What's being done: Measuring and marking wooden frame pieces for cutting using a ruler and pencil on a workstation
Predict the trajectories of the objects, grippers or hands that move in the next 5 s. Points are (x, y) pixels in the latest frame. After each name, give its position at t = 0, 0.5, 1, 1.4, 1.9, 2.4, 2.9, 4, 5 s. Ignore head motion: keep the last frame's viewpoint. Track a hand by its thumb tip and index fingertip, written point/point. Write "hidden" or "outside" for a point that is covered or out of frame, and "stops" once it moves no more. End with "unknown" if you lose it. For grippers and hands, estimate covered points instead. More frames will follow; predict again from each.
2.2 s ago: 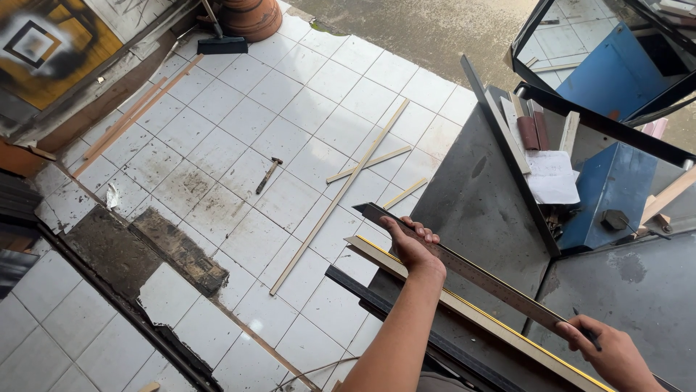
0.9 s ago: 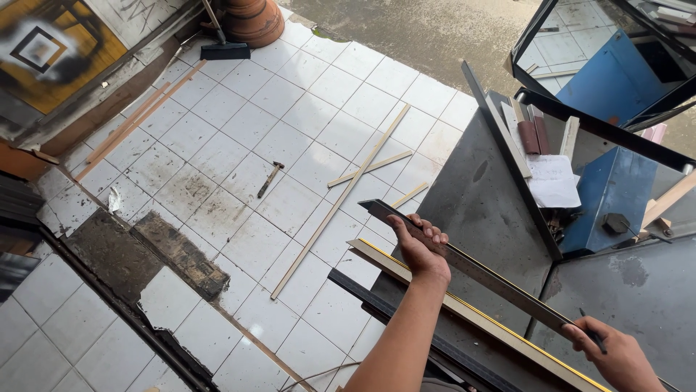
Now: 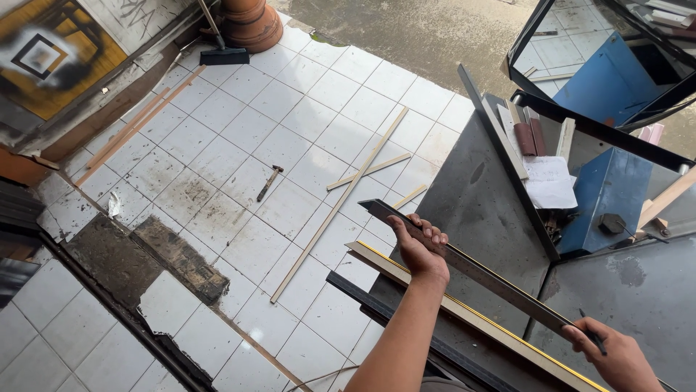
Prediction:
long steel ruler: (526, 305) (530, 305) (546, 306) (589, 325) (609, 327) (584, 305) (590, 311) (571, 288) (540, 276)
black frame moulding strip with gold edge: (478, 268) (482, 267) (490, 264) (509, 268) (519, 263) (499, 237) (515, 238) (489, 234) (480, 231)
black pencil: (593, 333) (594, 334) (614, 333) (653, 345) (656, 344) (635, 326) (657, 341) outside outside
left hand: (389, 219)/(419, 226) (390, 216)/(421, 223) (393, 218)/(424, 224) (406, 214)/(433, 220) (416, 207)/(445, 208) (574, 297)/(551, 279) (564, 289)/(545, 274) (503, 255)/(490, 246) (488, 248)/(479, 241)
right hand: (567, 325)/(572, 343) (568, 323)/(572, 342) (585, 329)/(585, 341) (623, 339)/(609, 335) (632, 331)/(617, 330) (614, 311)/(599, 312) (634, 333)/(621, 339) outside outside

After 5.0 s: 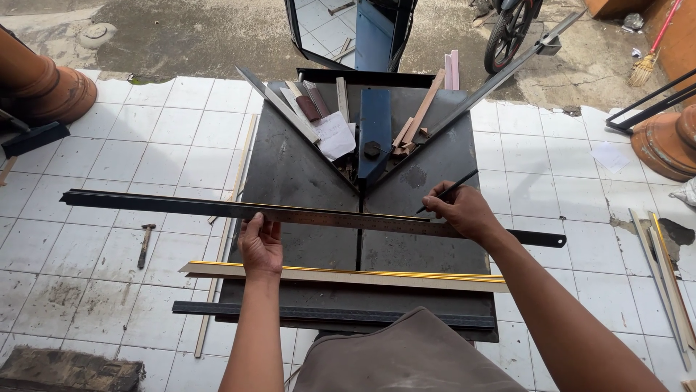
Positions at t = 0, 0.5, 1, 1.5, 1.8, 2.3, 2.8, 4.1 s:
right hand: (423, 199)/(427, 202) (418, 208)/(425, 209) (421, 207)/(426, 209) (420, 208)/(425, 210) (420, 208)/(426, 210) (420, 209)/(426, 212) (420, 212)/(425, 214) (436, 195)/(429, 197)

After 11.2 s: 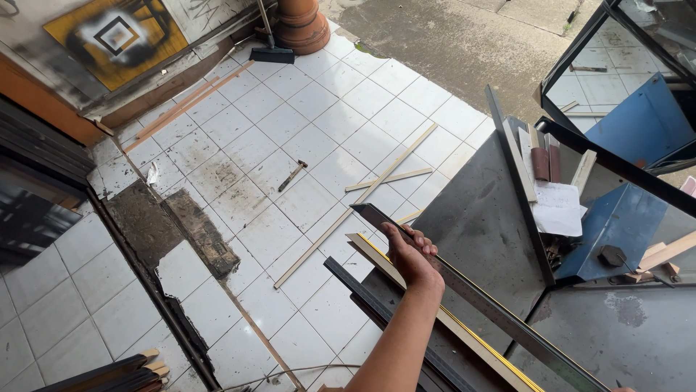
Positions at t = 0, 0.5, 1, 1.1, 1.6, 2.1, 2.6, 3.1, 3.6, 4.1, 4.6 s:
long steel ruler: (522, 333) (517, 327) (535, 302) (533, 295) (540, 281) (514, 256) (507, 253) (502, 266) (505, 270) stops
black frame moulding strip with gold edge: (473, 286) (468, 282) (468, 248) (470, 242) (477, 219) (460, 189) (454, 189) (449, 199) (453, 207) (459, 200) (458, 200)
black pencil: hidden hidden (656, 372) (656, 369) (659, 369) (619, 341) (677, 362) (685, 372) (692, 384) (688, 372) (686, 369)
left hand: (382, 227)/(410, 233) (372, 220)/(397, 227) (346, 170)/(369, 182) (349, 163)/(372, 175) (404, 158)/(410, 161) (519, 263)/(496, 236) (505, 257)/(492, 232) (493, 265)/(480, 239) (496, 267)/(481, 241) (504, 264)/(490, 239) (503, 264)/(488, 238)

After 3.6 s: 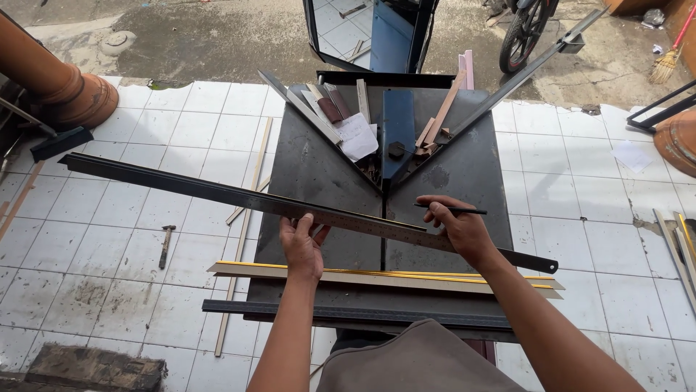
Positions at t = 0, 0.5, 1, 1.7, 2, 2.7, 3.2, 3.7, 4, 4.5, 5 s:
long steel ruler: (315, 215) (316, 211) (316, 211) (330, 222) (331, 229) (389, 250) (383, 263) (396, 295) (404, 315) (398, 306) (398, 306)
black frame moulding strip with gold edge: (250, 194) (247, 186) (248, 186) (259, 194) (271, 207) (337, 245) (324, 257) (334, 278) (338, 288) (326, 280) (224, 256)
black pencil: (451, 208) (445, 203) (442, 202) (396, 233) (409, 238) hidden hidden (444, 277) (444, 296) (441, 294) (382, 277)
left hand: (312, 217)/(296, 204) (313, 211)/(297, 198) (313, 211)/(297, 198) (337, 225)/(319, 211) (320, 221)/(305, 212) (215, 254)/(236, 246) (227, 248)/(240, 248) (251, 273)/(249, 285) (252, 276)/(245, 287) (269, 264)/(253, 283) (298, 243)/(295, 242)
right hand: (435, 202)/(422, 197) (427, 206)/(417, 212) (424, 205)/(419, 224) (394, 228)/(391, 225) (400, 235)/(398, 240) (463, 245)/(475, 253) (437, 263)/(450, 255) (427, 285)/(435, 277) (427, 305)/(437, 293) (421, 292)/(423, 277) (383, 278)/(378, 265)

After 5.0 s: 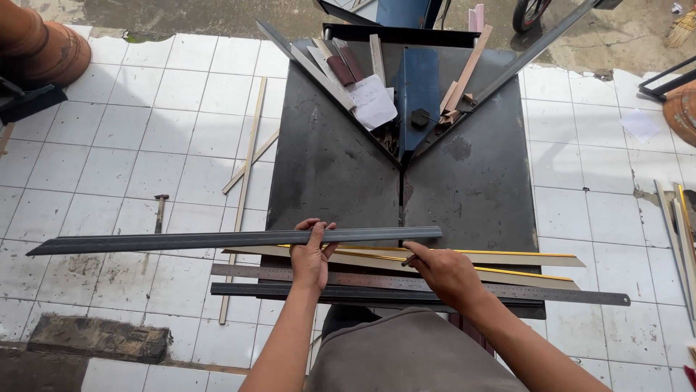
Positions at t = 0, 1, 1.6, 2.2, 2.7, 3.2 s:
black frame moulding strip with gold edge: (241, 238) (263, 196) (276, 140) (284, 72) (389, 49) (563, 75)
left hand: (321, 223)/(317, 222) (297, 193)/(292, 173) (297, 141)/(289, 128) (379, 146)/(366, 141) (423, 154)/(415, 136) (432, 198)/(427, 183)
right hand: (412, 260)/(406, 246) (435, 239)/(437, 207) (450, 190)/(424, 201) (426, 177)/(400, 180) (421, 182)/(400, 178) (458, 161)/(456, 156)

